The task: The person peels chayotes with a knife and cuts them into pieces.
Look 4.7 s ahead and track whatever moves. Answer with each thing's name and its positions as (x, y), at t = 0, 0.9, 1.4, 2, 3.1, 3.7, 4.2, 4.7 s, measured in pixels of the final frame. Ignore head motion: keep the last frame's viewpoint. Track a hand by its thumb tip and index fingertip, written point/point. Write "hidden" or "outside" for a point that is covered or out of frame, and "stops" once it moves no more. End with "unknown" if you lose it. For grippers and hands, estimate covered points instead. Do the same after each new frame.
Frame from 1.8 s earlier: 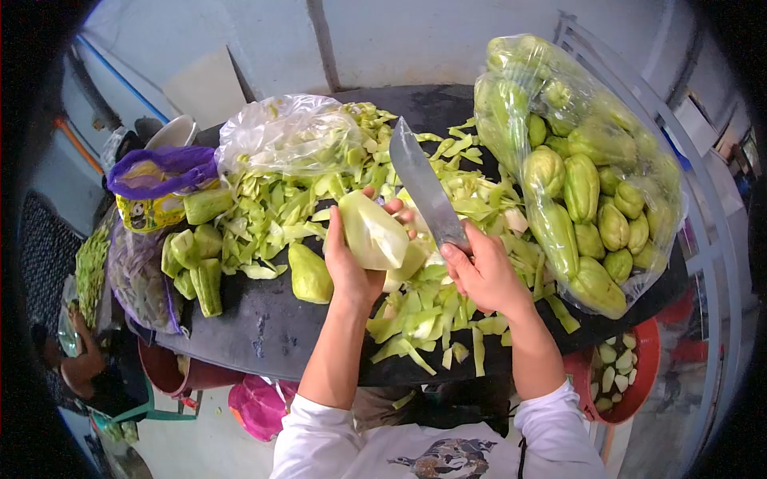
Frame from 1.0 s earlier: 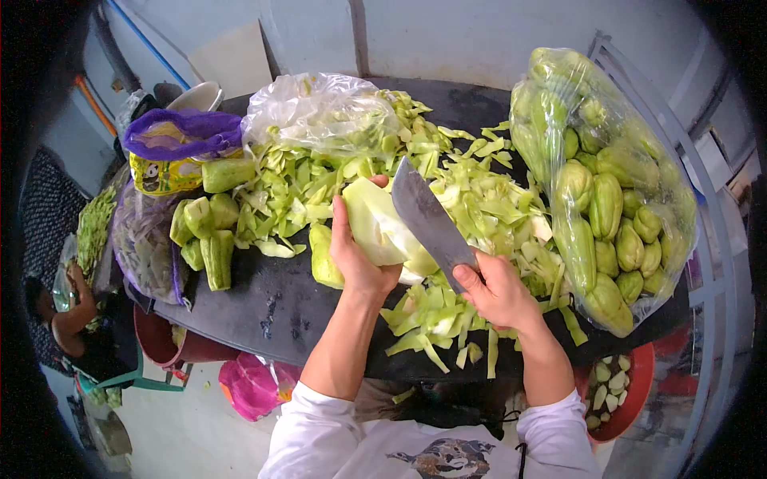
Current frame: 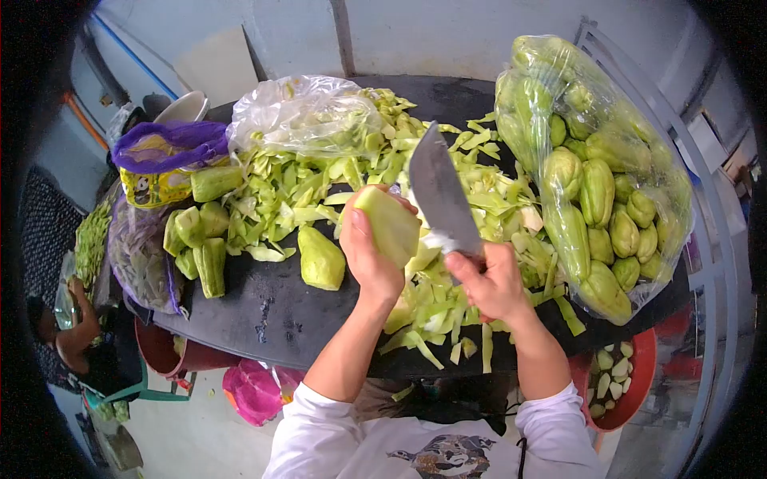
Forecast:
large knife with red handle: (447, 208) (364, 272) (365, 259) (372, 239) (494, 189) (494, 191) (524, 192) (525, 194)
peeled chayote half: (386, 228) (334, 223) (354, 223) (375, 223) (366, 218) (385, 237) (422, 263) (427, 271)
left hand: (352, 210)/(384, 189) (282, 226)/(314, 196) (302, 226)/(335, 195) (323, 220)/(357, 194) (325, 194)/(369, 176) (326, 214)/(387, 182) (364, 234)/(450, 206) (366, 236)/(457, 204)
right hand: (444, 260)/(457, 272) (421, 293)/(419, 280) (418, 289)/(420, 278) (420, 278)/(421, 266) (487, 225)/(486, 230) (481, 230)/(480, 226) (482, 256)/(500, 217) (489, 258)/(502, 214)

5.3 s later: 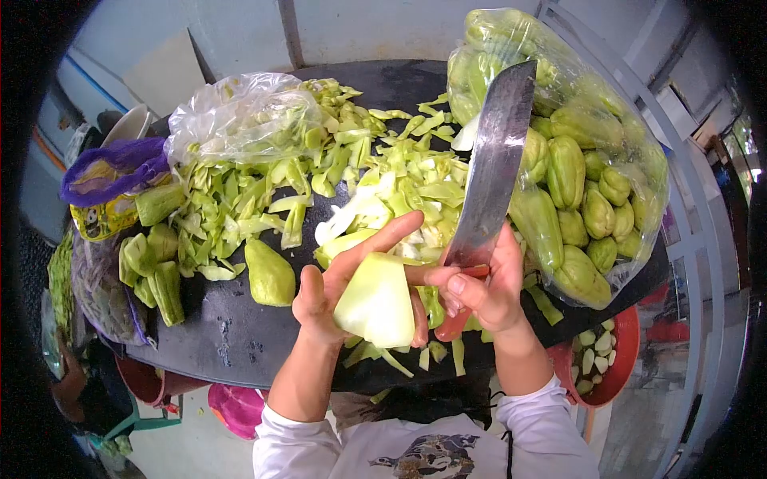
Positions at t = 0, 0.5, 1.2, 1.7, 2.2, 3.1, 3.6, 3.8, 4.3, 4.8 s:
left hand: (294, 274)/(406, 210) (300, 277)/(410, 216) (302, 278)/(421, 223) stops
right hand: (449, 279)/(456, 218) (452, 280)/(463, 215) (459, 280)/(459, 213) (463, 279)/(460, 215) (464, 280)/(461, 217) (455, 282)/(455, 211) (461, 280)/(455, 218) (463, 281)/(456, 215) (455, 284)/(454, 215) (464, 282)/(453, 215)

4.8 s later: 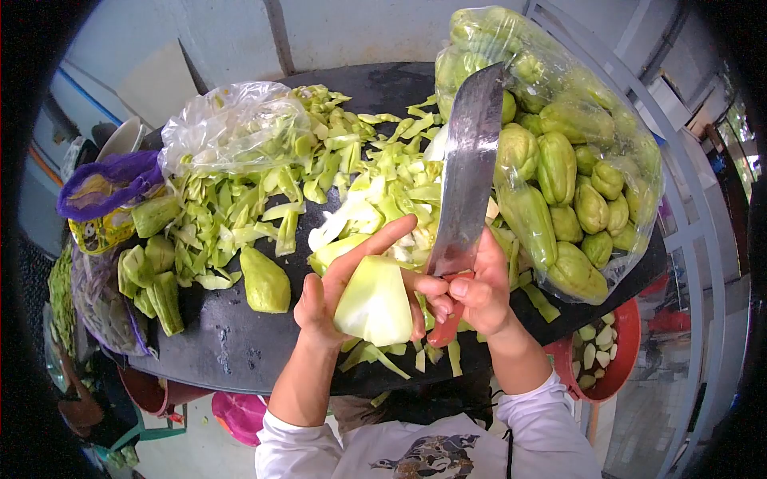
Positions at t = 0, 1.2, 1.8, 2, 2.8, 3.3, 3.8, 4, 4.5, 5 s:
large knife with red handle: (466, 194) (423, 199) (435, 214) (452, 198) (478, 220) (466, 222) (454, 211) (451, 199) (442, 197) (443, 185)
peeled chayote half: (374, 302) (357, 253) (388, 232) (337, 218) (598, 391) hidden hidden hidden hidden hidden
peeled chayote half: (340, 251) (340, 251) (340, 251) (340, 251) (340, 251) (340, 251) (340, 251) (340, 251) (341, 238) (334, 192)
left hand: (292, 283)/(409, 224) (370, 264)/(361, 204) (391, 246)/(378, 159) (336, 197)/(327, 147) (620, 366)/(606, 375) (622, 301)/(612, 289) (292, 265)/(277, 239) (326, 280)/(305, 233) (352, 255)/(339, 216) (302, 175)/(346, 165)
right hand: (451, 284)/(439, 217) (456, 243)/(467, 220) (466, 246)/(480, 223) (482, 235)/(497, 220) (494, 237)/(498, 205) (480, 236)/(486, 212) (474, 232)/(481, 215) (473, 229)/(487, 218) (471, 233)/(487, 220) (464, 232)/(472, 233)

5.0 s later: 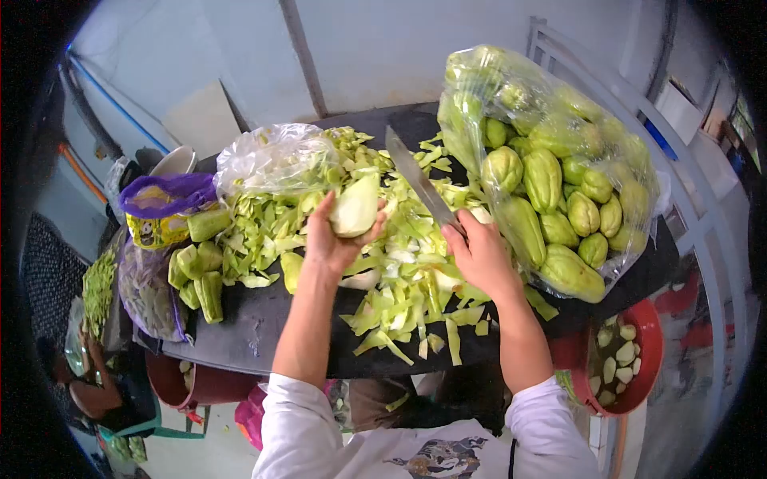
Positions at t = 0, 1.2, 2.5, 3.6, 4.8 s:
large knife with red handle: (429, 194) (392, 220) (347, 260) (404, 198) (638, 358)
peeled chayote half: (355, 207) (362, 219) (300, 221) (359, 223) hidden
left hand: (329, 191)/(362, 186) (325, 207)/(365, 192) (263, 226)/(290, 201) (323, 205)/(362, 196) (314, 265)/(282, 251)
right hand: (446, 229)/(455, 231) (399, 248)/(409, 265) (393, 279)/(390, 269) (420, 238)/(428, 235) (641, 338)/(649, 339)

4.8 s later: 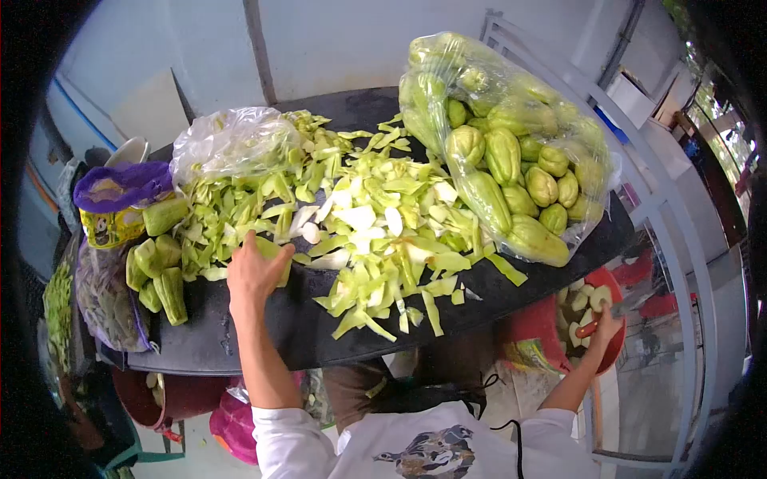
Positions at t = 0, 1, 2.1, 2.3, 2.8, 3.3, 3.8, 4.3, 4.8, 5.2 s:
large knife with red handle: (606, 317) (505, 225) (367, 229) (344, 242) (366, 217) (380, 206) (393, 190) (339, 244) (357, 222) (349, 239)
whole pear-shaped chayote: (271, 257) (334, 205) (345, 217) (346, 213) (346, 222) (357, 229) (331, 213) (335, 215) (340, 219) (345, 211)
left hand: (284, 247)/(247, 235) (308, 182)/(335, 180) (322, 197)/(340, 193) (320, 197)/(344, 198) (325, 201)/(343, 200) (332, 205)/(362, 203) (305, 195)/(335, 188) (311, 199)/(343, 193) (317, 201)/(345, 193) (320, 202)/(349, 198)
right hand: (606, 299)/(614, 300) (497, 235)/(507, 232) (397, 228)/(409, 223) (382, 233)/(394, 227) (395, 222)/(408, 217) (410, 217)/(417, 211) (425, 214)/(430, 209) (376, 229)/(390, 227) (396, 225)/(402, 221) (389, 234)/(402, 229)

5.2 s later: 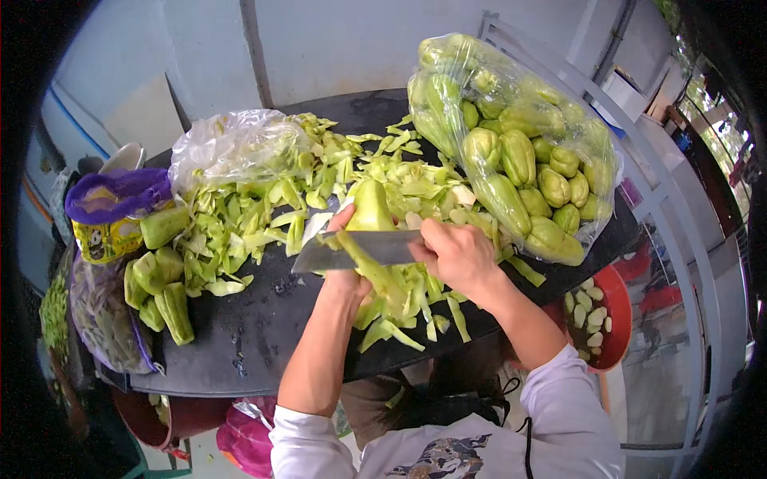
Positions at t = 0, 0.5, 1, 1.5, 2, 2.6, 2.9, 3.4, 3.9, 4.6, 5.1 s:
large knife with red handle: (376, 248) (399, 218) (415, 196) (358, 254) (380, 232) (390, 230) (391, 227) (416, 196) (364, 254) (383, 243) (397, 215)
whole pear-shaped chayote: (370, 218) (368, 232) (371, 229) (344, 222) (352, 222) (369, 226) (378, 230) (373, 227) (354, 223) (370, 224) (371, 231)
left hand: (344, 208)/(374, 203) (340, 212)/(371, 206) (345, 206)/(380, 200) (313, 205)/(350, 196) (321, 207)/(351, 199) (341, 209)/(370, 202) (350, 216)/(376, 208) (346, 206)/(379, 197) (322, 208)/(358, 194) (339, 208)/(371, 197) (341, 211)/(372, 201)
right hand: (418, 241)/(432, 235) (429, 229)/(440, 226) (451, 219)/(453, 211) (405, 243)/(415, 239) (427, 234)/(431, 227) (440, 238)/(442, 228) (440, 239)/(440, 226) (456, 219)/(455, 208) (411, 247)/(422, 240) (431, 243)/(434, 231) (438, 235)/(440, 223)

